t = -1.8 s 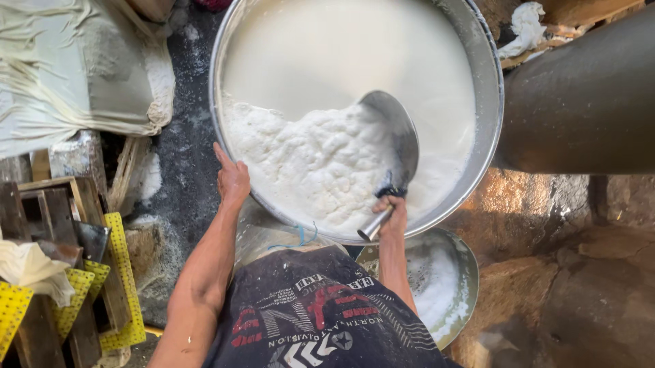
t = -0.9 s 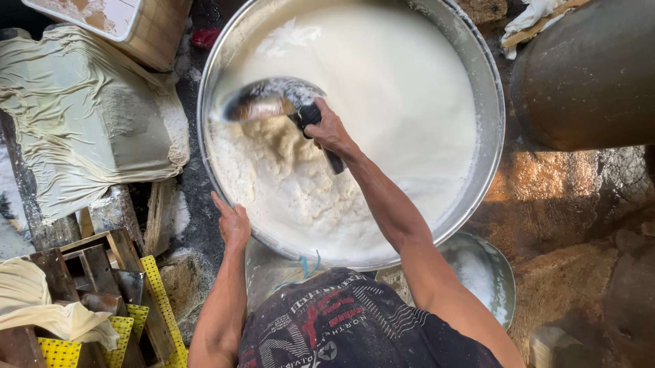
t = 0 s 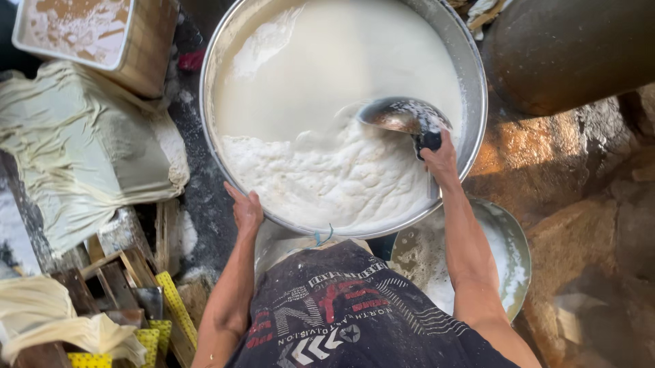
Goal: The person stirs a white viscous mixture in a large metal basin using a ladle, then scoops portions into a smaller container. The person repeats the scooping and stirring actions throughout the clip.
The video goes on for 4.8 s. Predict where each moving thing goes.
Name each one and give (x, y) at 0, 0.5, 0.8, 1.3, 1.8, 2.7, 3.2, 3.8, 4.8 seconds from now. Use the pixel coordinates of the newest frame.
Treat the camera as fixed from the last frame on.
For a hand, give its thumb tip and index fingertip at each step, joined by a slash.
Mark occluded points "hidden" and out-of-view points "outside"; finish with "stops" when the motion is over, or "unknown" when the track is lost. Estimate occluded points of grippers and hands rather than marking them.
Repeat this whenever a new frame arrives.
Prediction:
large metal ladle: (404, 117) (404, 147) (369, 132) (298, 134) (324, 199) (416, 247) (367, 26) (293, 72) (415, 146)
left hand: (254, 192)/(221, 182) (248, 195)/(234, 180) (232, 193)/(222, 179) (214, 195)/(212, 202) (223, 191)/(223, 201) (220, 196)/(214, 183) (218, 230)/(207, 228) (236, 277)/(228, 281) (219, 184)/(222, 190)
right hand: (426, 150)/(436, 129) (403, 187)/(422, 179) (366, 178)/(389, 167) (316, 177)/(338, 154) (345, 237)/(360, 210) (454, 305)/(470, 257) (388, 86)/(403, 64) (326, 93)/(324, 72) (417, 185)/(441, 169)

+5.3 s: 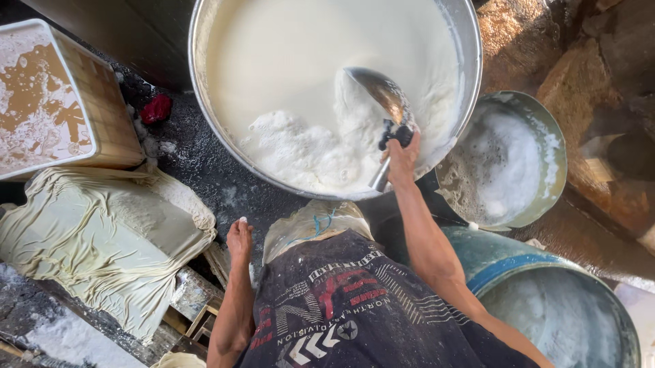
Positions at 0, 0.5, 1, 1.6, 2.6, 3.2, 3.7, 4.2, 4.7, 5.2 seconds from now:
large metal ladle: (383, 97) (309, 83) (287, 125) (366, 164) (435, 148) (609, 280) (541, 341) (477, 317) (500, 313) (558, 313)
left hand: (244, 214)/(244, 218) (243, 233)/(243, 235) (251, 249)/(249, 252) (246, 237)/(247, 241) (249, 241)/(249, 246) (352, 220)/(353, 211) (479, 327)/(494, 320) (455, 313)/(464, 304) (479, 307)/(496, 295) (336, 160)/(333, 140)
right hand: (390, 141)/(409, 124) (325, 127)/(340, 108) (330, 152)/(331, 123) (409, 179)/(404, 149) (480, 147)/(477, 113) outside outside (429, 313)/(429, 317) (458, 347)/(457, 355) outside

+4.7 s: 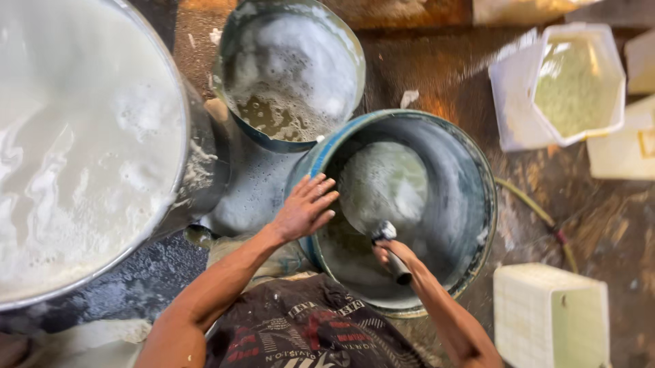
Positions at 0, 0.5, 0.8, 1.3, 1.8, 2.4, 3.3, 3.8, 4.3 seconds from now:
large metal ladle: (383, 188) (401, 156) (307, 128) (112, 122) outside (58, 97) (435, 171) (379, 197) (395, 179)
left hand: (331, 213)/(334, 193) (115, 210)/(91, 198) (66, 238)/(41, 231) (72, 237)/(46, 233) (80, 239)/(58, 237) (71, 236)/(49, 234) (331, 221)/(341, 197) (328, 223)/(333, 201) (288, 195)/(285, 168)
right hand: (376, 242)/(378, 249) (417, 222)/(413, 231) (338, 192)/(337, 202) (171, 167)/(176, 172) (60, 161)/(57, 164) (119, 132)/(123, 135) (408, 215)/(412, 212) (348, 222)/(348, 227) (385, 231)/(389, 238)

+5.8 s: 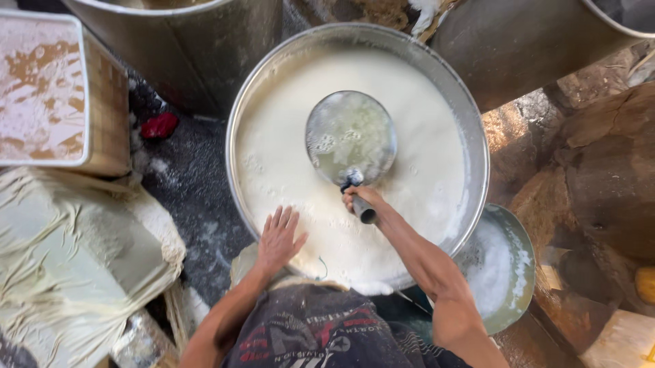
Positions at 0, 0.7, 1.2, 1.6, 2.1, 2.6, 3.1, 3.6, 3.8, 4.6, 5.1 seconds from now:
large metal ladle: (351, 138) (374, 134) (469, 150) (409, 119) (313, 116) (291, 172) (366, 159) (428, 168) (416, 167) (289, 132) (315, 177)
left hand: (305, 234)/(295, 212) (305, 228)/(293, 209) (286, 227)/(274, 210) (284, 264)/(254, 264) (284, 270)/(252, 270) (282, 267)/(249, 269) (286, 256)/(253, 256) (289, 258)/(256, 256) (290, 259)/(256, 257) (284, 265)/(250, 266) (282, 264)/(248, 264)
right hand: (342, 190)/(346, 193) (368, 178)/(365, 180) (485, 206)/(498, 188) (429, 162)/(433, 151) (348, 146)/(347, 130) (330, 182)/(319, 150) (399, 178)/(401, 147) (456, 209)/(462, 188) (438, 215)/(443, 198) (336, 164)/(332, 141) (350, 183)/(340, 154)

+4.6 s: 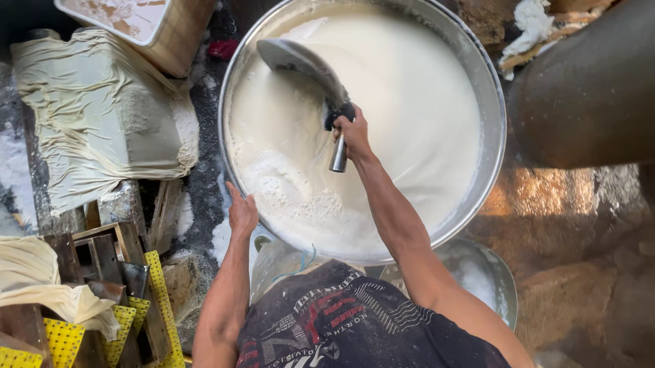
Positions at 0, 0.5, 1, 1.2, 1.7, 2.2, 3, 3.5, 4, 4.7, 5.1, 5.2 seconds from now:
large metal ladle: (304, 70) (311, 125) (399, 144) (424, 160) (402, 158) (334, 98) (328, 144) (403, 154) (412, 178) (331, 109) (289, 126) (302, 141)
right hand: (335, 120)/(344, 99) (343, 147)/(346, 114) (424, 178)/(439, 150) (447, 202)/(464, 177) (410, 212)/(428, 197) (358, 149)/(368, 132) (362, 165)/(361, 131) (431, 190)/(444, 160) (414, 232)/(435, 215) (350, 164)/(365, 143) (336, 156)/(336, 123) (348, 162)/(342, 129)

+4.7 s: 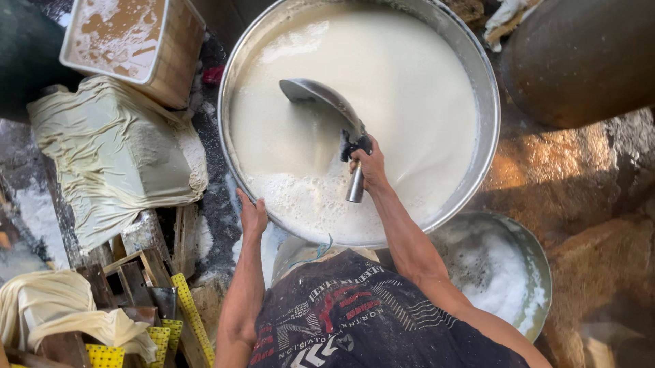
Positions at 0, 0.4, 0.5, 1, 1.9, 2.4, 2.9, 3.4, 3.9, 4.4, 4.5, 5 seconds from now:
large metal ladle: (325, 105) (287, 127) (303, 139) (385, 133) (383, 175) (320, 172) (346, 223) (399, 228) (240, 144) (71, 55) (35, 36) (62, 64)
left hand: (262, 197)/(234, 186) (260, 198)/(233, 187) (260, 198)/(233, 187) (260, 200)/(234, 188) (271, 205)/(247, 187) (243, 207)/(230, 199) (207, 239)/(197, 244) (208, 223)/(198, 224) (174, 243)/(175, 246) (72, 141)/(74, 142) (47, 133)/(48, 132) (83, 119)/(82, 116)
right hand: (353, 154)/(364, 132) (337, 148)/(332, 117) (350, 152)/(339, 121) (424, 159)/(424, 127) (384, 231)/(412, 211) (336, 225)/(359, 199) (379, 264)/(391, 230) (444, 238)/(446, 216) unknown

